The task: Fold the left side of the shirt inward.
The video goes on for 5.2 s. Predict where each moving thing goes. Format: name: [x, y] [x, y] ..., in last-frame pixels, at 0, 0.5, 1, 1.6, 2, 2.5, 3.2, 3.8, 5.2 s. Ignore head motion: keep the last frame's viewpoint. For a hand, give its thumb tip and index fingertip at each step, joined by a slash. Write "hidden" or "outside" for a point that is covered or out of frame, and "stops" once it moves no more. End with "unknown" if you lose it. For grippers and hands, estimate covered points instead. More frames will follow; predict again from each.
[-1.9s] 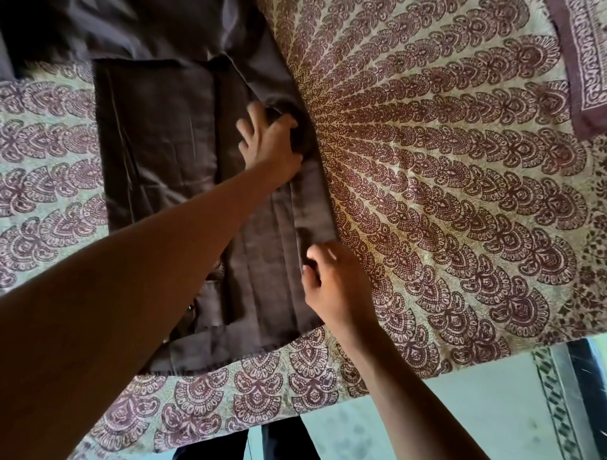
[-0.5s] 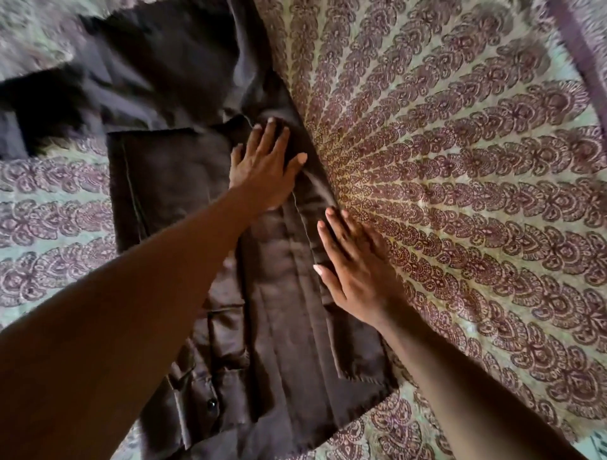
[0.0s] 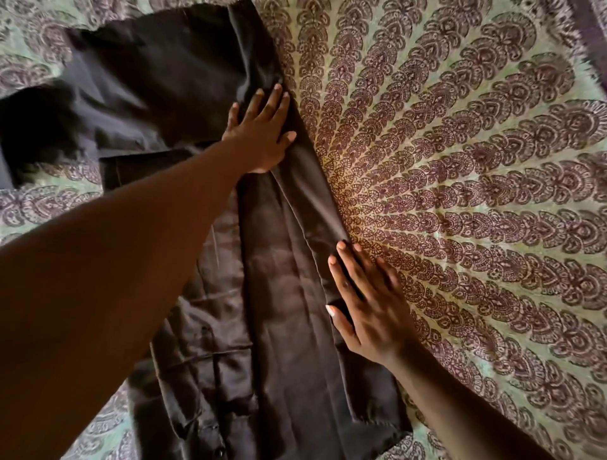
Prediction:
dark brown button-up shirt: [223, 213] [228, 214] [228, 223] [227, 218] [225, 222] [222, 216] [223, 214] [192, 199] [228, 241]
left hand: [291, 133]/[285, 95] [342, 264]/[332, 218] [346, 365]/[334, 315] [358, 342]/[345, 286] [363, 407]/[336, 327] [312, 325]/[287, 276] [71, 169]/[32, 134] [144, 220]/[140, 174] [271, 330]/[251, 306]
right hand: [333, 300]/[338, 255] [355, 380]/[351, 334] [338, 283]/[340, 238] [383, 415]/[368, 372] [369, 377]/[366, 317] [353, 319]/[347, 280] [156, 148]/[165, 116] [153, 76]/[172, 117] [325, 326]/[345, 325]

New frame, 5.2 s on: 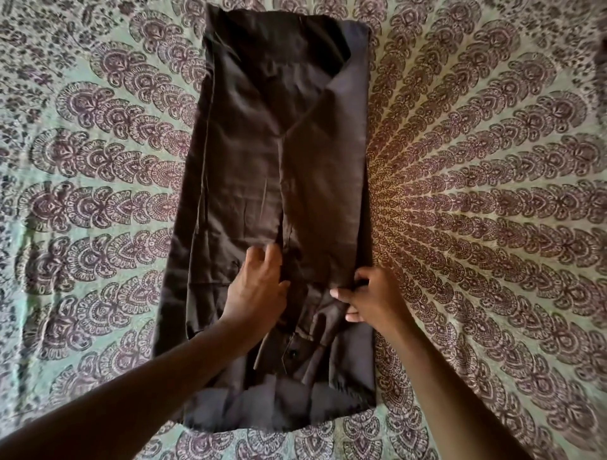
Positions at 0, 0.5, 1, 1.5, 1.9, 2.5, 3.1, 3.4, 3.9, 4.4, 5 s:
dark brown button-up shirt: [277, 199] [277, 200] [275, 203] [276, 200] [283, 186] [276, 173] [280, 169] [280, 180] stops
left hand: [287, 280]/[277, 256] [292, 308]/[278, 310] [282, 327]/[274, 311] [287, 191]/[284, 173] [300, 128]/[295, 114] [289, 127]/[289, 127] [288, 126]/[288, 125] [288, 132]/[294, 120] [285, 9]/outside [283, 5]/outside [311, 72]/[306, 37]
right hand: [330, 294]/[348, 296] [328, 319]/[332, 308] [329, 329]/[338, 312] [342, 208]/[357, 212] [343, 54]/[376, 51] [340, 54]/[337, 62] [334, 59]/[352, 38] [320, 91]/[340, 69] [323, 109]/[336, 87] stops

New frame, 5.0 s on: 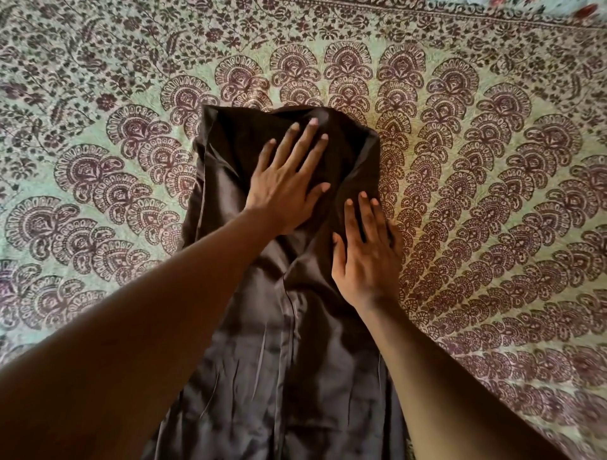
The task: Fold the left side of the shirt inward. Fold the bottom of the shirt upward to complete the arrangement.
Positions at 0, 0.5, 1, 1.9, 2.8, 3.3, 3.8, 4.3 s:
dark brown button-up shirt: [286, 327] [281, 330] [279, 343] [277, 373] [261, 429] [258, 443] [248, 431] [283, 317]
left hand: [325, 185]/[320, 142] [316, 236]/[306, 215] [323, 309]/[314, 259] outside/[312, 413] outside outside outside [177, 352]/[170, 370]
right hand: [341, 233]/[356, 203] [343, 229]/[352, 202] [324, 394]/[332, 353] outside outside outside outside [365, 363]/[383, 367]

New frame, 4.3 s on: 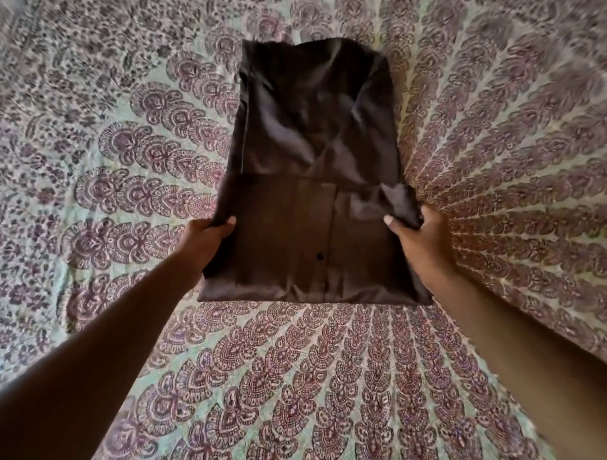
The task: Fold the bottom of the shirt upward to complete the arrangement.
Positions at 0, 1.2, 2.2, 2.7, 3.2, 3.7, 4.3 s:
dark brown button-up shirt: [318, 185] [310, 177] [317, 78] [315, 97] [315, 95] [314, 63] [295, 32]
left hand: [238, 219]/[234, 232] [266, 311]/[261, 266] [254, 1]/outside [302, 102]/[286, 65] [268, 108]/[228, 110] [262, 92]/[292, 77] [245, 102]/[260, 93]
right hand: [383, 217]/[398, 221] [351, 302]/[353, 248] [393, 22]/[386, 0] [327, 103]/[344, 71] [353, 110]/[355, 90] [249, 2]/[276, 61] outside

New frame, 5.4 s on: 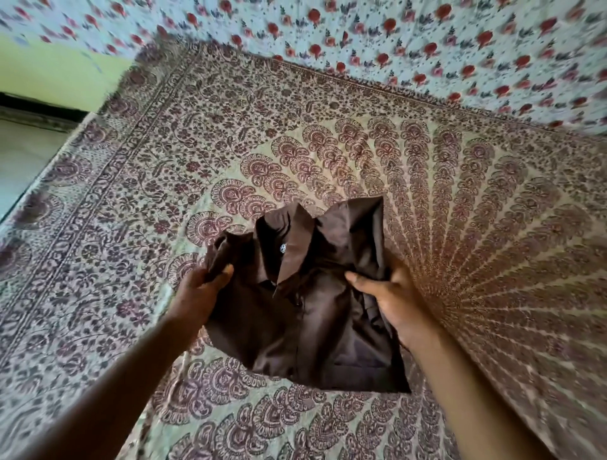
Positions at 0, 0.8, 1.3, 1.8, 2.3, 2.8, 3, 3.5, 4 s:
dark brown button-up shirt: [308, 302] [46, 400] [42, 384] [25, 389] [27, 389] [30, 387] [38, 383] [47, 376] [48, 375]
left hand: [233, 269]/[235, 279] outside outside outside outside outside outside [11, 335]/[19, 298] [9, 338]/[12, 297]
right hand: [343, 274]/[349, 263] [139, 378]/[146, 362] [94, 409]/[134, 392] [112, 360]/[160, 351] [143, 343]/[160, 338] [133, 340]/[146, 340] [136, 333]/[147, 333] [104, 355]/[139, 328] [144, 349]/[191, 323]

